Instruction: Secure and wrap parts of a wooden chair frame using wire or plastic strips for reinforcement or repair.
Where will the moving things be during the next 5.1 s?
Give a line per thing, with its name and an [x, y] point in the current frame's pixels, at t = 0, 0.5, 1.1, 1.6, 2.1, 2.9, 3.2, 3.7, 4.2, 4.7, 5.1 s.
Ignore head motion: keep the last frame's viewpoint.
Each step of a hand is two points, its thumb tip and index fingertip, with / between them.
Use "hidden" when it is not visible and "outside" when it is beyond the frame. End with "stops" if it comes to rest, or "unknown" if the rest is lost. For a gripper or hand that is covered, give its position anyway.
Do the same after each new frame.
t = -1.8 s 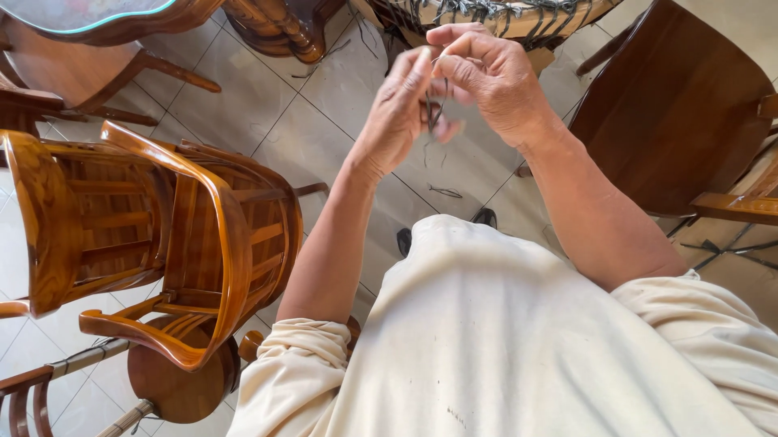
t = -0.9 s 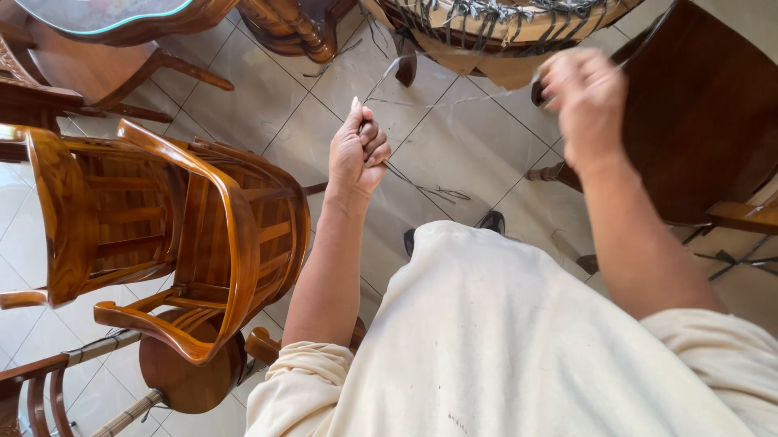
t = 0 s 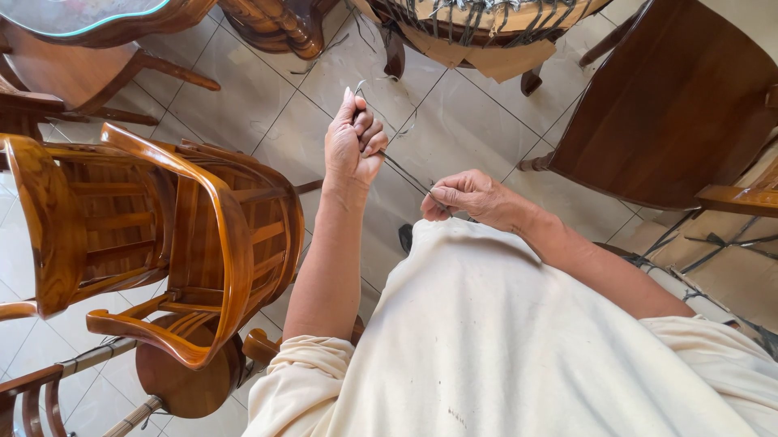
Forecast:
thin dark plastic strip: [396, 168] [404, 157] [417, 152] [427, 145] [427, 140] [449, 142] [453, 139] [510, 156] [548, 230] [685, 337] outside
left hand: [345, 91]/[360, 101] [350, 90]/[365, 100] [354, 82]/[366, 92] [360, 72]/[374, 82] [357, 65]/[371, 75] [416, 66]/[433, 86] [406, 70]/[422, 88] [451, 88]/[462, 99] [524, 153]/[529, 169] [707, 357]/[702, 339] outside
right hand: [433, 192]/[424, 206] [448, 182]/[451, 203] [474, 183]/[476, 206] [489, 185]/[485, 211] [496, 185]/[496, 204] [482, 151]/[486, 99] [488, 141]/[481, 155] [577, 183]/[570, 189] [626, 273]/[591, 288] [678, 340]/[666, 353] outside

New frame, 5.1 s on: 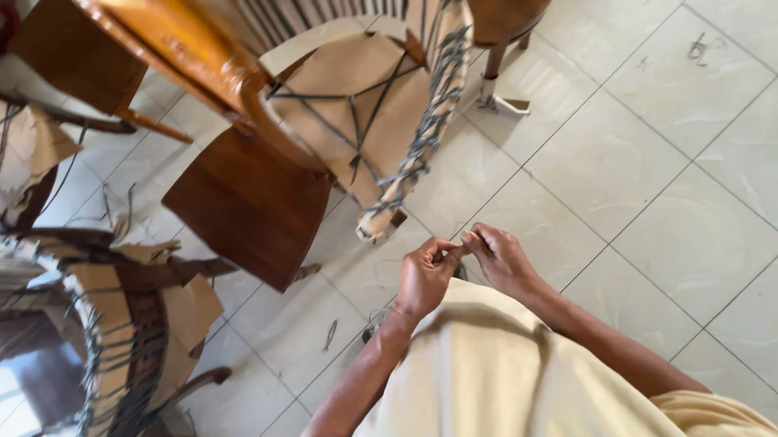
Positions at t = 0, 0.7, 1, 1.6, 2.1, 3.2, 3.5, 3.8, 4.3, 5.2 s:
thin dark plastic strip: [457, 248] [571, 105] outside outside outside outside outside outside outside outside
left hand: [463, 250]/[462, 252] [565, 97]/[563, 100] outside outside outside outside outside outside outside outside
right hand: [464, 235]/[469, 252] [589, 96]/[572, 122] outside/[595, 2] outside outside outside outside outside outside outside

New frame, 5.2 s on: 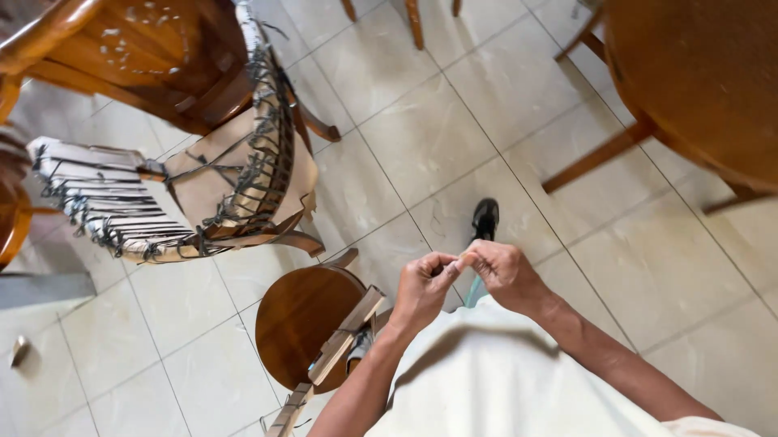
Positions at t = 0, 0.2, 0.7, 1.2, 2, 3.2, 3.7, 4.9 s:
thin dark plastic strip: [462, 260] [469, 183] [448, 55] [372, 44] [369, 50] [254, 39] [260, 41] [296, 101]
left hand: [464, 264]/[465, 265] [459, 190]/[461, 195] [376, 112]/[380, 114] [258, 124]/[263, 132] [257, 78]/[263, 83] [233, 50]/[240, 57] [226, 52]/[230, 56] [270, 96]/[279, 106]
right hand: [465, 256]/[464, 267] [481, 162]/[487, 185] outside outside [470, 6]/[464, 15] [269, 28]/[272, 33] [289, 26]/[291, 32] [296, 94]/[307, 104]

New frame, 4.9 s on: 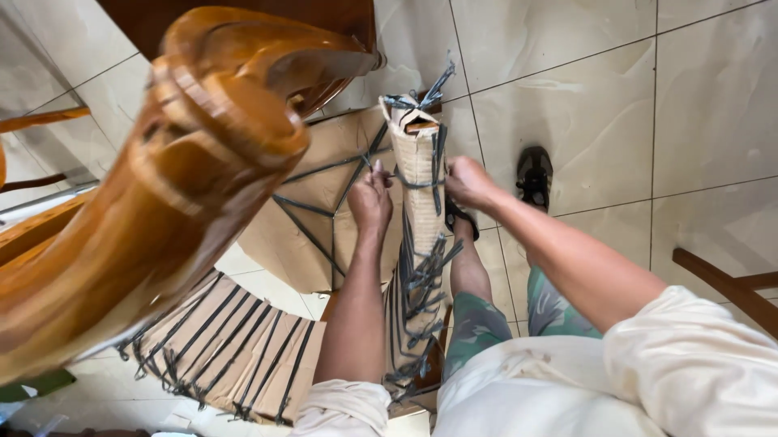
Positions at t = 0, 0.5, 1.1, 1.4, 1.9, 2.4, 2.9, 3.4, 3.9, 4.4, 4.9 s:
thin dark plastic strip: [419, 185] [449, 205] [422, 225] [425, 226] [426, 243] [508, 253] [630, 64] outside hidden hidden hidden
left hand: [377, 165]/[389, 180] [350, 229]/[356, 222] [396, 233]/[393, 233] [403, 232]/[397, 241] [423, 276]/[413, 276] [507, 301]/[499, 304] [772, 91]/[738, 98] outside outside outside outside
right hand: [424, 179]/[433, 185] [484, 205]/[482, 210] [440, 224]/[443, 225] [436, 226]/[446, 226] [439, 231]/[448, 230] [509, 200]/[511, 218] outside outside outside unknown

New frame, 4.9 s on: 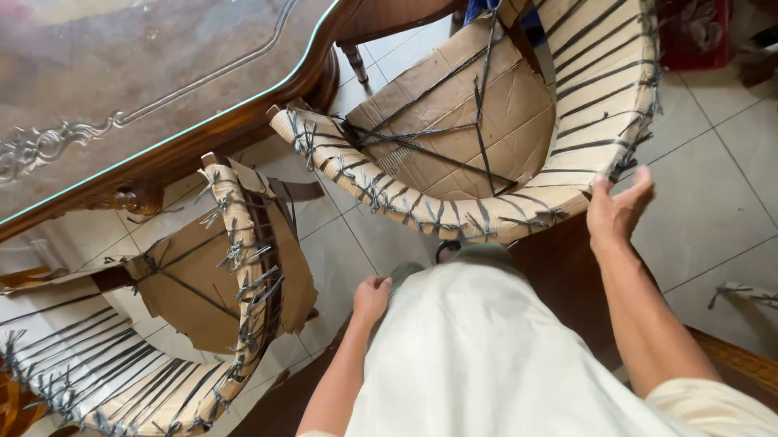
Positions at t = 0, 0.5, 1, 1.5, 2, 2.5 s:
left hand: [387, 282]/[385, 283] [379, 266]/[377, 267] [383, 266]/[380, 269] [407, 261]/[400, 259] [435, 297]/[416, 288] [397, 279]/[382, 288]
right hand: [601, 179]/[641, 170] [603, 149]/[651, 130] [604, 146]/[650, 127] [602, 150]/[648, 129] [600, 156]/[645, 131] [570, 145]/[569, 126]

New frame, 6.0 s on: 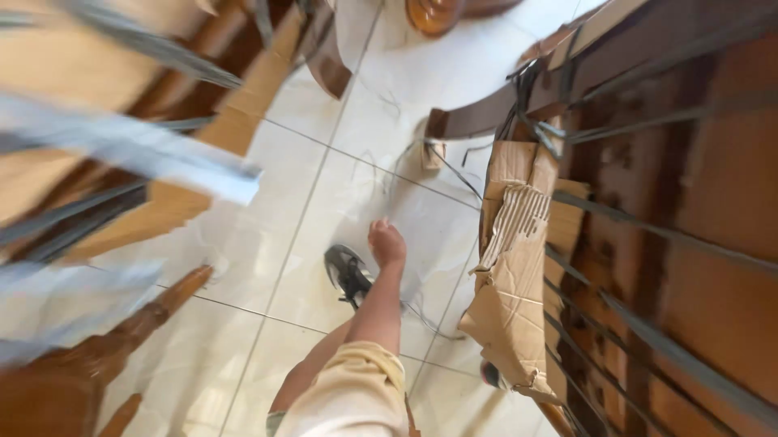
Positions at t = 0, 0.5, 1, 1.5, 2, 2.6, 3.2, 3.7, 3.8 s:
thin dark plastic strip: hidden outside outside [618, 320] [537, 335] outside outside outside outside
left hand: [393, 229]/[390, 220] outside unknown

